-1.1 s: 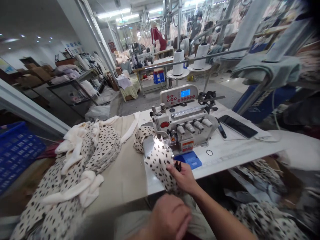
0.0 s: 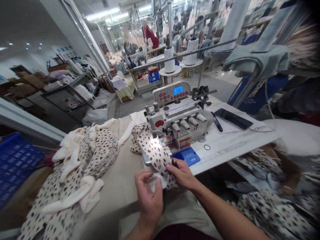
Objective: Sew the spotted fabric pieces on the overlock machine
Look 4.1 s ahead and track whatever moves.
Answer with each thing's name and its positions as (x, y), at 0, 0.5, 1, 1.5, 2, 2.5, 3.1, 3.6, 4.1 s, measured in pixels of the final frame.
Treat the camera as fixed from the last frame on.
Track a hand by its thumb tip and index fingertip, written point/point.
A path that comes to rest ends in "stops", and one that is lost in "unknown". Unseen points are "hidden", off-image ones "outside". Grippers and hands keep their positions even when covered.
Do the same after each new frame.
long spotted fabric strip: (156, 153) (159, 156) (159, 157) (159, 152) (151, 141) (145, 133) (141, 132) (142, 127) (137, 136)
black thread snips: (174, 163) (176, 166) (180, 162) (179, 162) (179, 161) (179, 162) (179, 159) (179, 161) (171, 167)
left hand: (156, 176)/(150, 172) (178, 192)/(175, 185) (182, 193)/(178, 186) (182, 205)/(180, 203) (167, 166)/(169, 157) (167, 165)/(170, 157) (161, 158)/(165, 152) (149, 143)/(152, 142) (145, 154)/(142, 150)
right hand: (167, 164)/(165, 170) (168, 171)/(166, 169) (170, 163)/(169, 164) (169, 162)/(167, 165) (169, 161)/(166, 164) (169, 160)/(166, 165) (170, 156)/(167, 163) (168, 160)/(167, 164) (161, 166)/(160, 164)

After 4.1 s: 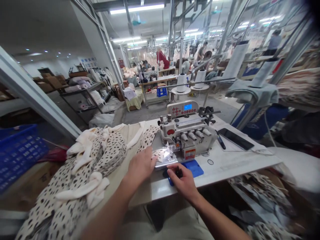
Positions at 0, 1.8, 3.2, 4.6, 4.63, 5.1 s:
long spotted fabric strip: (149, 140) outside hidden hidden hidden hidden
right hand: (169, 170)/(168, 169) (143, 191)/(137, 180) unknown

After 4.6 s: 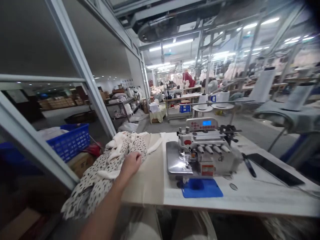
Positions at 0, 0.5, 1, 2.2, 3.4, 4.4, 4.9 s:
black thread snips: hidden hidden hidden hidden hidden (162, 175) (173, 175)
curved spotted fabric piece: hidden (137, 148) (154, 173) (148, 178) (154, 180) (153, 172) (161, 173)
spotted fabric piece: hidden hidden hidden (112, 148) (116, 170) (119, 171) (130, 165)
left hand: (141, 156)/(142, 158) (141, 144)/(139, 144) (143, 164)/(144, 160) (109, 146)/(109, 138) (135, 176)/(135, 177) (151, 174)/(151, 176) (163, 172)/(164, 167)

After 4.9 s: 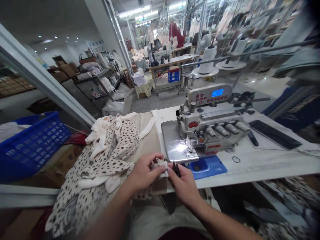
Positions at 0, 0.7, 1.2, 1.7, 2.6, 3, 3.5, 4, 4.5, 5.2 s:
black thread snips: (177, 169) (204, 166) (206, 166) hidden hidden hidden hidden (211, 171) (195, 171) (214, 175)
curved spotted fabric piece: (160, 166) (191, 160) (201, 152) (203, 150) (201, 146) (200, 143) (203, 141) (201, 167) (197, 179) (206, 195)
spotted fabric piece: (118, 169) (129, 168) (143, 169) (144, 169) (145, 169) (145, 169) (145, 168) (136, 168) (129, 169) (119, 178)
left hand: (164, 167)/(164, 159) (187, 155)/(185, 152) (191, 161)/(197, 157) (191, 162)/(197, 157) (190, 165)/(196, 157) (189, 166)/(194, 153) (196, 169)/(193, 154) (188, 157)/(182, 145) (177, 156)/(179, 152) (170, 157)/(176, 155)
right hand: (166, 167)/(163, 169) (191, 161)/(190, 169) (195, 160)/(192, 167) (208, 155)/(210, 164) (203, 154)/(207, 162) (201, 150)/(204, 157) (208, 161)/(211, 172) (205, 172)/(208, 175) (186, 168)/(183, 166) (201, 173)/(201, 175)

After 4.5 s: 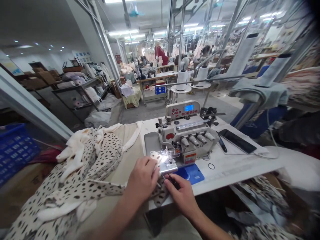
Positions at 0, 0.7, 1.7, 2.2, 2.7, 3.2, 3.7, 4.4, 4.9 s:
black thread snips: (174, 182) (191, 185) hidden hidden hidden hidden (218, 171) (197, 188) (190, 180)
curved spotted fabric piece: (159, 191) (153, 215) outside outside outside outside outside outside (121, 200)
spotted fabric piece: (106, 189) (91, 201) (90, 195) (95, 200) stops
spotted fabric piece: hidden hidden hidden (67, 173) (62, 153) (130, 174) (167, 172) (176, 190) (180, 194)
left hand: (156, 168)/(159, 165) (149, 170)/(155, 168) (95, 208)/(105, 195) (81, 171)/(77, 174) (38, 134)/(33, 129) (135, 186)/(123, 163) (131, 176)/(122, 160) (153, 208)/(153, 210) (157, 196)/(160, 195)
right hand: (166, 180)/(164, 178) (179, 184)/(180, 186) (150, 204)/(152, 195) unknown

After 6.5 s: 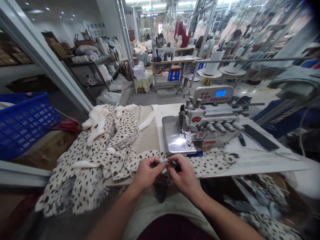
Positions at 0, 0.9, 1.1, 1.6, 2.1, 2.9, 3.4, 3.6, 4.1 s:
black thread snips: (174, 166) (185, 170) (180, 165) (188, 159) (192, 161) (189, 160) (195, 157) (193, 157) (201, 155)
curved spotted fabric piece: (141, 159) (162, 161) (164, 159) (172, 166) (178, 165) (179, 164) (187, 162) (191, 162) (191, 145)
spotted fabric piece: (205, 165) (201, 163) (205, 164) (209, 162) (211, 161) (212, 161) (212, 159) (213, 159) (212, 155)
left hand: (165, 164)/(162, 166) (163, 151)/(158, 155) (170, 154)/(171, 161) (176, 157)/(172, 150) (178, 156)/(173, 151) (179, 153)/(175, 153) (182, 152)/(176, 149) (186, 151)/(181, 147) (192, 152)/(192, 153)
right hand: (169, 164)/(169, 163) (179, 166)/(174, 162) (167, 167)/(172, 159) (178, 158)/(177, 161) (181, 159)/(182, 162) (180, 158)/(182, 164) (183, 156)/(183, 154) (185, 158)/(187, 163) (192, 151)/(191, 159)

